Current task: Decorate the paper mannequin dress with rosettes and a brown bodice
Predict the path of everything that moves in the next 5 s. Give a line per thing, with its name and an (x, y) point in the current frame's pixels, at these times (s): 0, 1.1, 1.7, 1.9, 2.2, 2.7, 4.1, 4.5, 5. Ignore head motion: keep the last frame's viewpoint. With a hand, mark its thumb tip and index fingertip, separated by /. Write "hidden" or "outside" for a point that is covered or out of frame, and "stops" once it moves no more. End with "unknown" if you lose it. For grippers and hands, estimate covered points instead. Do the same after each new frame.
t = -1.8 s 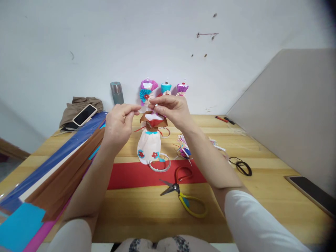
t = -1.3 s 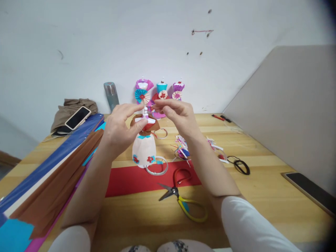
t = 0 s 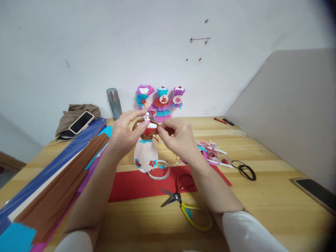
left hand: (146, 121)/(149, 115) (140, 130)/(138, 136) (129, 130)/(133, 132) (132, 128)/(138, 123) (133, 128)/(137, 131) (136, 127)/(139, 131) (147, 133)/(142, 128) (129, 133)/(128, 134) (127, 127)/(122, 139)
right hand: (159, 129)/(161, 137) (157, 130)/(160, 134) (160, 128)/(157, 128) (156, 129)/(151, 127) (153, 127)/(151, 129) (152, 124)/(155, 129) (150, 131)/(153, 128) (159, 137)/(161, 136) (162, 142)/(162, 144)

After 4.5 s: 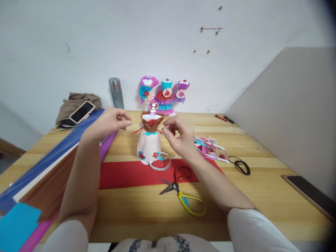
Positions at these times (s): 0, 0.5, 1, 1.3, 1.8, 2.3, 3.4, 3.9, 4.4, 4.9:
left hand: (132, 124)/(131, 124) (130, 118)/(125, 129) (137, 118)/(139, 112) (139, 114)/(142, 110) (133, 114)/(135, 112) (131, 113)/(135, 110) (141, 119)/(140, 118) (142, 118)/(140, 119) (138, 116)/(137, 119) (132, 108)/(136, 114)
right hand: (163, 128)/(164, 128) (165, 134)/(164, 135) (167, 126)/(166, 124) (160, 123)/(163, 110) (145, 106)/(151, 106) (144, 108)/(143, 108) (148, 117)/(155, 117) (149, 117)/(155, 117) (153, 114)/(156, 117) (151, 104)/(155, 113)

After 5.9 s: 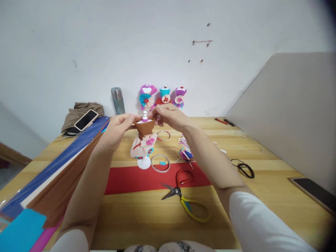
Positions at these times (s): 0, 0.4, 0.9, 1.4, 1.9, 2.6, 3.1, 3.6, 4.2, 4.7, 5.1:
mini mannequin in white paper dress with brown bodice: (144, 139) (145, 139) (149, 139) (153, 140) (140, 136) (133, 137) (137, 147) (132, 149) (142, 159) stops
thin roll of white tape: (161, 163) (161, 163) (161, 163) (161, 163) (161, 163) (161, 163) (161, 163) (158, 161) (164, 138) (164, 133) (161, 137)
left hand: (139, 114)/(142, 119) (128, 110)/(132, 114) (153, 113)/(142, 120) (153, 111)/(142, 117) (129, 115)/(123, 117) (119, 138)/(116, 147) (134, 169)/(133, 174) (139, 173)/(134, 178) (164, 145)/(162, 131) (166, 141)/(165, 130) (154, 133)/(154, 130)
right hand: (151, 106)/(149, 119) (159, 119)/(155, 120) (164, 140)/(160, 139) (161, 143)/(161, 143) (162, 142)/(161, 142) (164, 142)/(163, 142) (168, 158)/(165, 159) (168, 167)/(166, 169) (167, 146)/(171, 145) (170, 143)/(168, 140) (172, 144)/(170, 141)

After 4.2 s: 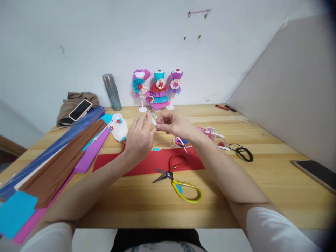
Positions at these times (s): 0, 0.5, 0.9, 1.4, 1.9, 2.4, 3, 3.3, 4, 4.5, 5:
thin roll of white tape: (153, 120) (153, 115) (150, 120) (152, 116) (152, 118) (149, 116) (149, 114) (149, 115) (150, 119) (152, 123) (148, 119)
left hand: (153, 127)/(152, 114) (155, 123)/(154, 111) (141, 114)/(143, 112) (141, 109)/(143, 109) (143, 112)/(146, 112) (145, 118)/(146, 107) (140, 114)/(143, 112) (141, 115)/(138, 117) (141, 122)/(140, 127) (143, 125)/(140, 130) (142, 120)/(137, 124)
right hand: (155, 127)/(160, 127) (158, 124)/(157, 121) (161, 125)/(160, 123) (155, 120)/(157, 126) (160, 125)/(156, 130) (153, 123)/(155, 128) (155, 122)/(157, 127) (155, 122)/(158, 128) (157, 125)/(160, 130) (159, 125)/(162, 130) (179, 151)/(177, 154)

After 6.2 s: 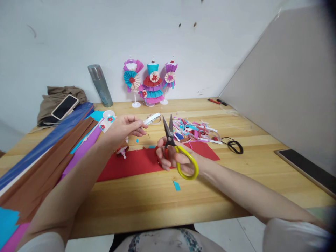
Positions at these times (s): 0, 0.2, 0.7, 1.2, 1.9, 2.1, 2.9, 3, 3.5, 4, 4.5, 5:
thin roll of white tape: (152, 119) (152, 119) (158, 124) (160, 122) (154, 121) (148, 122) (159, 140) (158, 142) (152, 145) stops
scissors with red and yellow handles: (173, 145) (169, 145) (169, 142) (170, 141) (170, 143) (172, 164) (169, 174) stops
left hand: (147, 123)/(143, 127) (148, 123)/(144, 128) (154, 128)/(152, 133) (154, 129)/(152, 135) (149, 127)/(148, 132) (145, 130)/(143, 135) (156, 147)/(152, 152) (156, 144)/(153, 148) (136, 137)/(134, 144) (111, 142)/(111, 149) (117, 144)/(113, 152) unknown
right hand: (176, 157)/(160, 145) (174, 142)/(156, 152) (173, 134)/(156, 148) (177, 134)/(159, 149) (168, 147)/(157, 150) (167, 177)/(167, 163) (170, 140)/(165, 143) (167, 139)/(163, 142) (137, 136)/(143, 138) (114, 135)/(119, 141) (125, 138)/(124, 138) (129, 141)/(127, 143)

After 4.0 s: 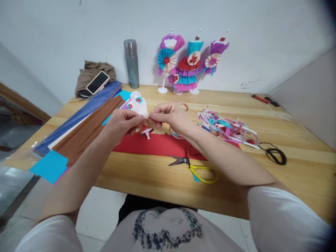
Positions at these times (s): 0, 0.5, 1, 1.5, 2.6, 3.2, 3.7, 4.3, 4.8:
right hand: (150, 112)/(151, 119) (153, 118)/(152, 119) (154, 123)/(152, 124) (154, 124)/(151, 126) (155, 127)/(151, 128) (155, 127)/(150, 130) (153, 128)/(149, 131) (152, 131)/(146, 128) (154, 117)/(149, 118)

